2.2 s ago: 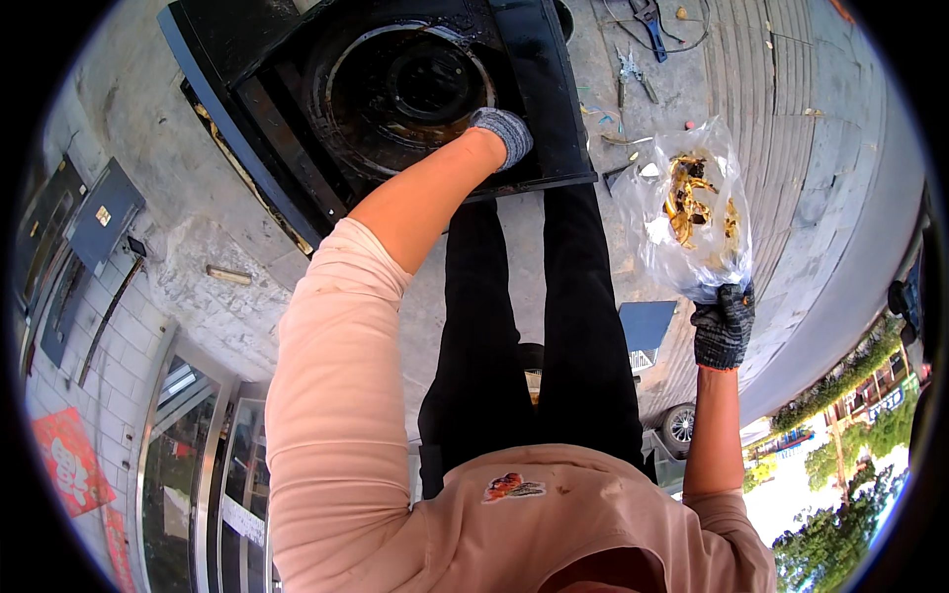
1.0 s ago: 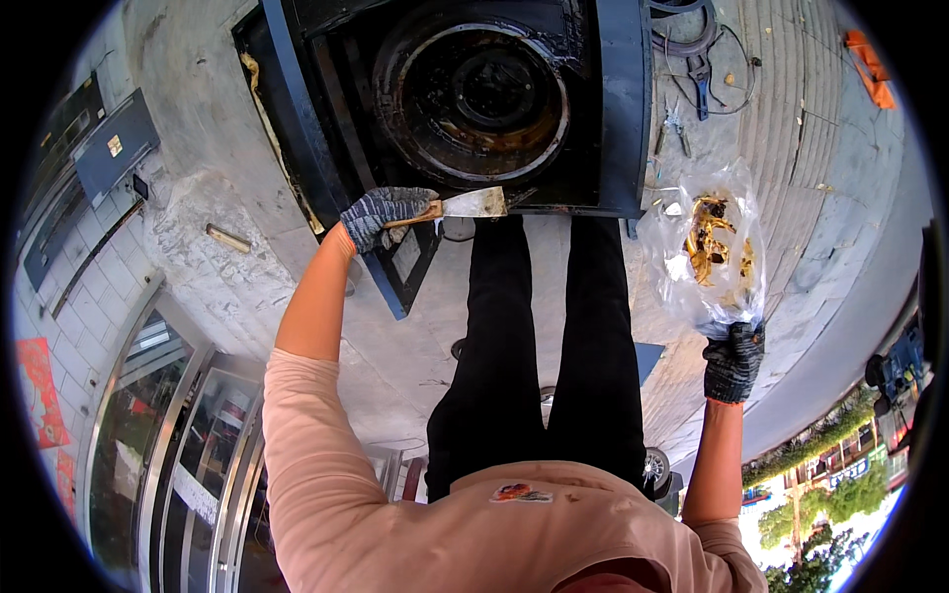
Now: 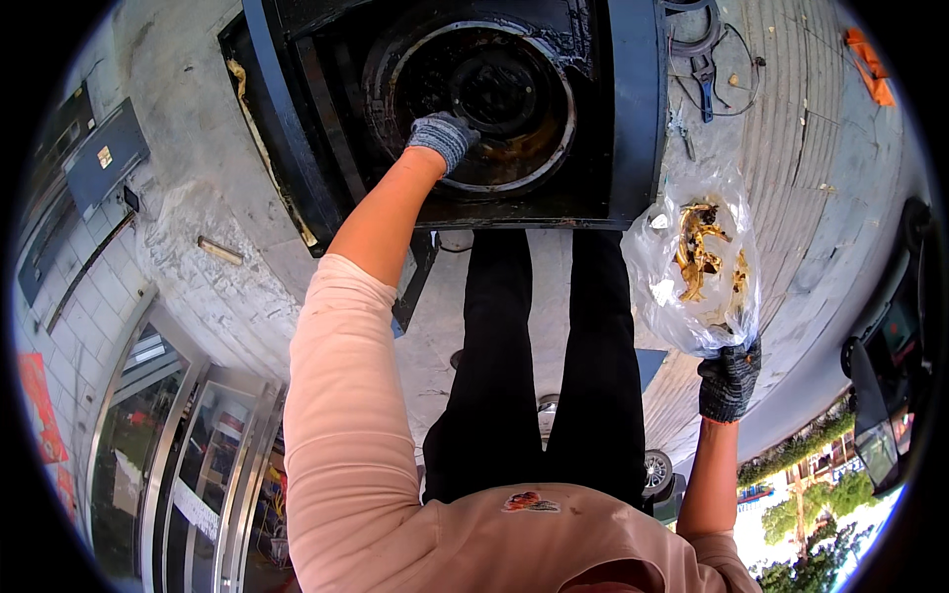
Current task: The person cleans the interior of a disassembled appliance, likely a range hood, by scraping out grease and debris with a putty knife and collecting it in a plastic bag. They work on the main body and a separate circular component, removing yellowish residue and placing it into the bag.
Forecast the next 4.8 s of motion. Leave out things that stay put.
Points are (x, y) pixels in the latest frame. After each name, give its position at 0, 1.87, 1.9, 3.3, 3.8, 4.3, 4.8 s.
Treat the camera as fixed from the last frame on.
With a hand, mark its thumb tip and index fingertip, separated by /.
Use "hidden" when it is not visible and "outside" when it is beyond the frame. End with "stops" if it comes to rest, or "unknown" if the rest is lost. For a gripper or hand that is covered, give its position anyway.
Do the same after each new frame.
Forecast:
wooden-handled putty knife: (479, 150) (488, 108) (501, 109) (508, 123) (659, 321) (608, 420) (611, 500)
clear plastic bag with greasy debris: (697, 261) (694, 255) (694, 253) (703, 256) (683, 261) (604, 340) (641, 387)
left hand: (458, 138)/(470, 132) (480, 124)/(474, 110) (492, 123)/(485, 109) (477, 135)/(484, 120) (640, 338)/(640, 305) (582, 452)/(597, 409) (594, 518)/(604, 486)
right hand: (732, 338)/(735, 319) (732, 337)/(738, 315) (732, 339)/(739, 315) (741, 332)/(752, 310) (701, 373)/(716, 332) (610, 431)/(670, 401) (682, 411)/(698, 401)

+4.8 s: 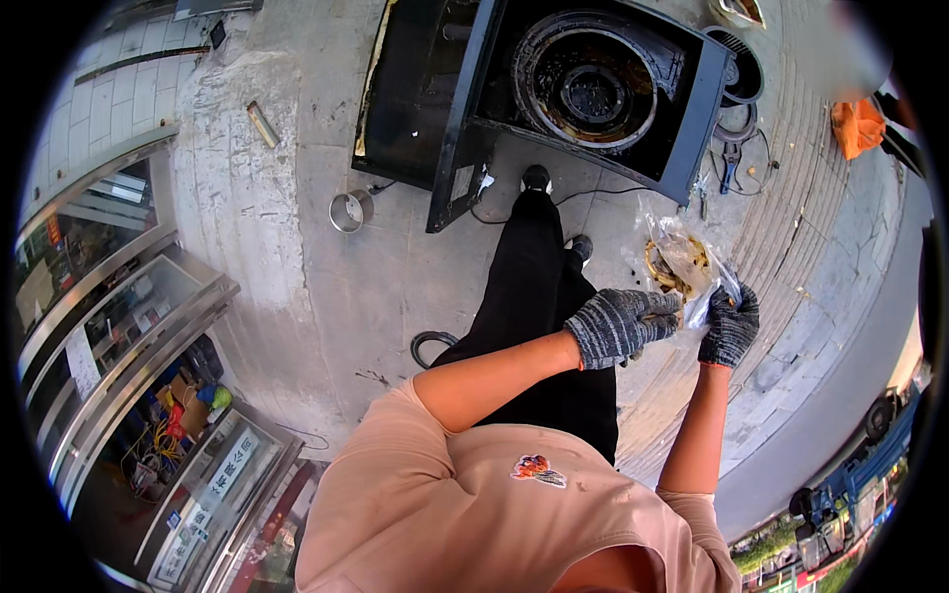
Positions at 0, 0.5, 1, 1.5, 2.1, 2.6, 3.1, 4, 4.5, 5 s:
wooden-handled putty knife: (687, 311) (422, 327) (209, 328) (137, 279) (122, 141) outside hidden outside stops
clear plastic bag with greasy debris: (682, 267) (635, 251) (469, 245) (382, 199) (275, 108) (237, 115) (243, 77) (320, 96) (341, 112) (339, 107)
yellow grease-soaked paper strip: (371, 74) (371, 74) (371, 74) (371, 74) (371, 74) (371, 74) (371, 74) (371, 74) (371, 74) (391, 39)
left hand: (676, 325)/(671, 313) (396, 362)/(406, 330) (215, 347)/(214, 336) (143, 299)/(145, 291) (120, 143)/(125, 134) (142, 15)/(155, 10) unknown
right hand: (714, 289)/(725, 282) (674, 296)/(694, 287) (454, 297)/(484, 287) (344, 221)/(373, 210) (236, 125)/(261, 128) (234, 143)/(252, 158) (245, 135)/(254, 150) (295, 136)/(299, 139) (318, 142)/(323, 144) (316, 144)/(320, 147)

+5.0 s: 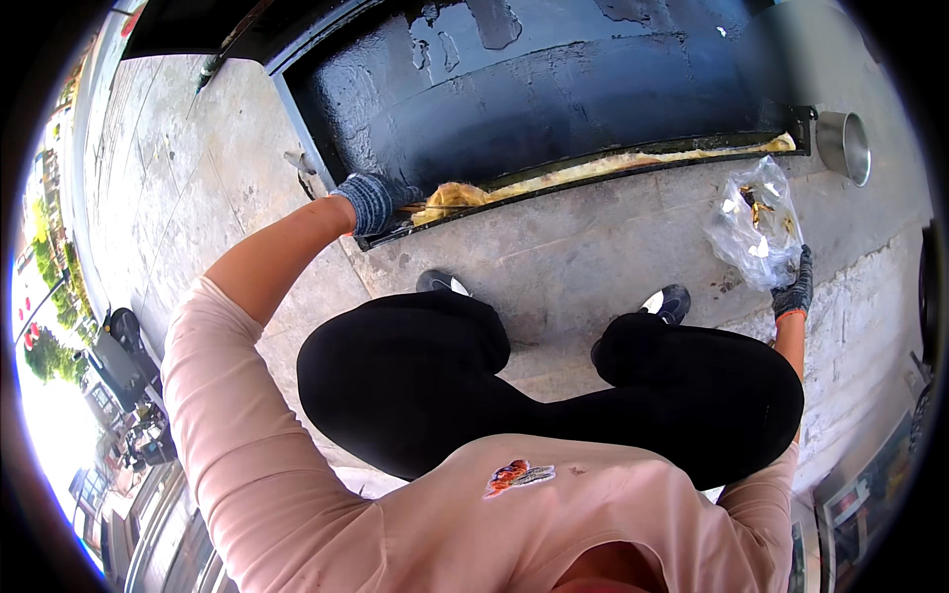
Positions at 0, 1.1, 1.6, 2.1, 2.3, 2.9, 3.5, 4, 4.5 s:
wooden-handled putty knife: (415, 206) (627, 53) (517, 159) (653, 153) (628, 118) (576, 164) (646, 12) (611, 157) (670, 149)
yellow grease-soaked paper strip: (593, 169) (620, 119) (659, 115) (659, 115) (659, 115) (631, 119) (677, 97) (678, 99) (683, 104)
left hand: (407, 216)/(419, 201) (595, 67)/(592, 53) (487, 145)/(497, 138) (615, 154)/(623, 140) (589, 126)/(596, 119) (558, 176)/(563, 155) (635, 37)/(626, 28) (582, 149)/(587, 139) (655, 145)/(659, 133)
right hand: (806, 256)/(799, 252) (870, 273)/(873, 268) (866, 257)/(868, 244) (868, 258)/(870, 245) (867, 259)/(869, 245) (862, 246)/(864, 228) (866, 252)/(866, 231) (864, 251)/(862, 229) (864, 246)/(859, 217)

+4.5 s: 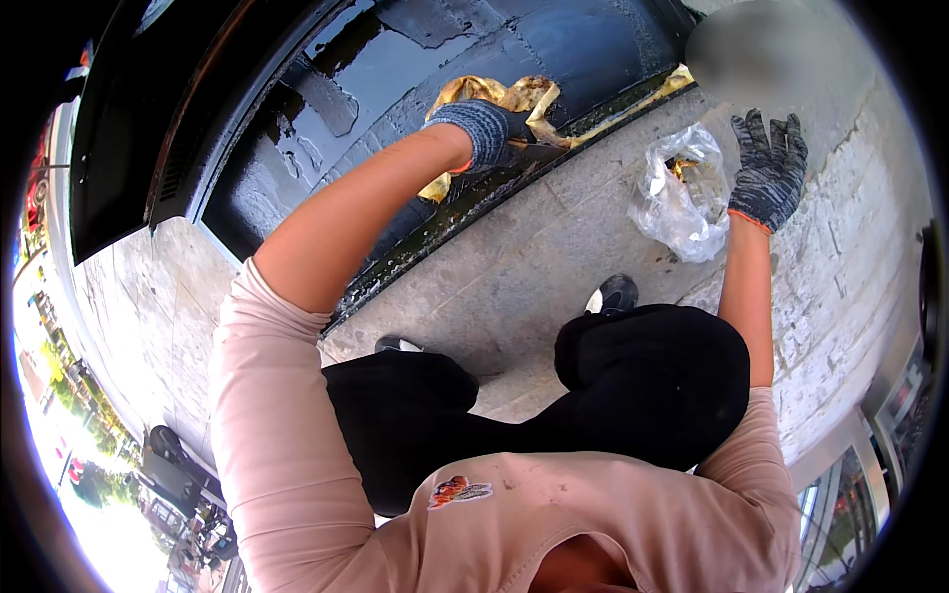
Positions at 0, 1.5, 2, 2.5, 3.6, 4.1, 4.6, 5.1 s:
wooden-handled putty knife: (534, 151) (649, 87) (639, 37) (500, 8) (483, 64) (463, 33) (648, 76) (668, 170)
yellow grease-soaked paper strip: (531, 96) (531, 28) (522, 27) (517, 40) (507, 29) (498, 14) (682, 49) (699, 183)
left hand: (513, 158)/(518, 140) (634, 102)/(617, 85) (631, 52)/(614, 53) (481, 29)/(463, 33) (474, 75)/(482, 94) (458, 37)/(457, 56) (628, 89)/(605, 98) (634, 173)/(634, 163)
right hand: (804, 150)/(788, 116) (811, 176)/(806, 152) (815, 178)/(808, 153) (820, 179)/(807, 148) (663, 8)/outside outside (706, 92)/(699, 58) (751, 209)/(762, 185)

